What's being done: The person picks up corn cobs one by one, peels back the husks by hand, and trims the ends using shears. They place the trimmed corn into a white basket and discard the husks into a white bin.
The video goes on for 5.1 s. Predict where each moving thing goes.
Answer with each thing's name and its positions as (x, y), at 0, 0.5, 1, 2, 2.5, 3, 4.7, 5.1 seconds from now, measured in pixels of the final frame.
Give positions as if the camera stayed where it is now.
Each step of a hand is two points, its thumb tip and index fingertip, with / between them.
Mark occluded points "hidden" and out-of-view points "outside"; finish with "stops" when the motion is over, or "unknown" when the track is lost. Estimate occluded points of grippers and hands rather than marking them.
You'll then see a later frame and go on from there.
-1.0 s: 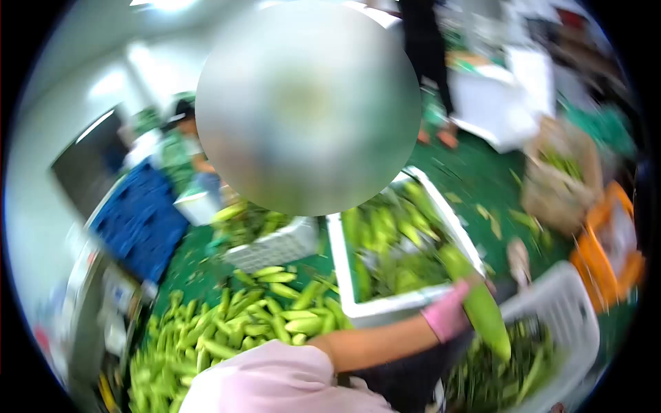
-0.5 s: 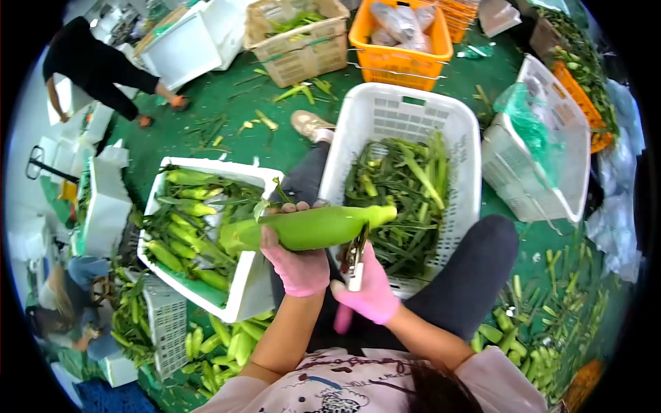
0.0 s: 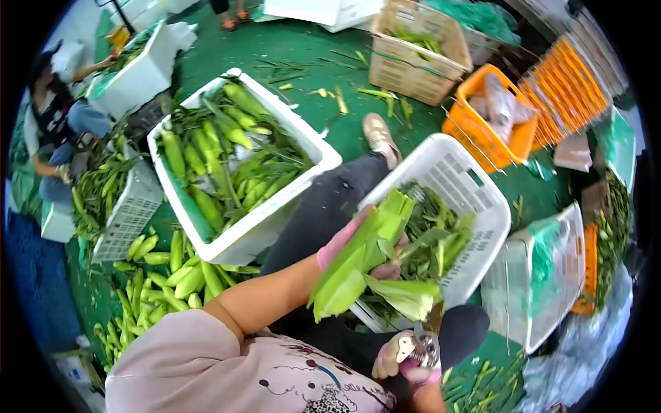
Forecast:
metal shears: (427, 346) (378, 300) (374, 311) (415, 302) (445, 319) (424, 320) (382, 290) (377, 314)
green corn cob: (356, 258) (195, 283) hidden hidden hidden hidden hidden hidden
green corn cob: hidden hidden hidden (366, 277) (391, 279) (393, 239) hidden hidden
left hand: (363, 203)/(401, 232) (191, 270)/(213, 264) (212, 211)/(220, 207) (372, 291)/(377, 257) (399, 256)/(406, 281) (394, 204)/(406, 206) (243, 263)/(257, 256) (242, 177)/(238, 183)
right hand: (407, 380)/(392, 360) (399, 292)/(388, 290) (379, 329)/(359, 302) (395, 323)/(411, 290) (429, 342)/(425, 305) (401, 339)/(408, 313) (400, 281)/(384, 280) (373, 340)/(351, 325)

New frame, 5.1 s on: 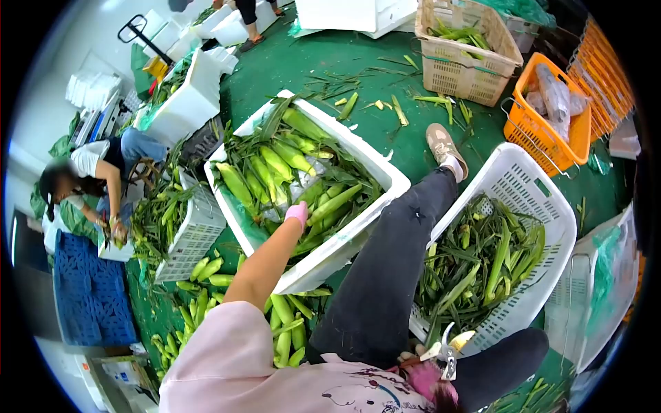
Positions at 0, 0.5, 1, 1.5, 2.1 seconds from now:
metal shears: (444, 351) (449, 358) (495, 369) (480, 356) (486, 353)
green corn cob: hidden (323, 215) (463, 297) (450, 344) (477, 335)
left hand: (307, 203)/(303, 208) (316, 216)/(329, 226) (481, 296)/(478, 272) (474, 346)/(464, 345) (500, 334)/(497, 311)
right hand: (437, 378)/(418, 360) (438, 384)/(427, 353) (467, 388)/(495, 349) (463, 376)/(475, 346) (463, 378)/(474, 353)

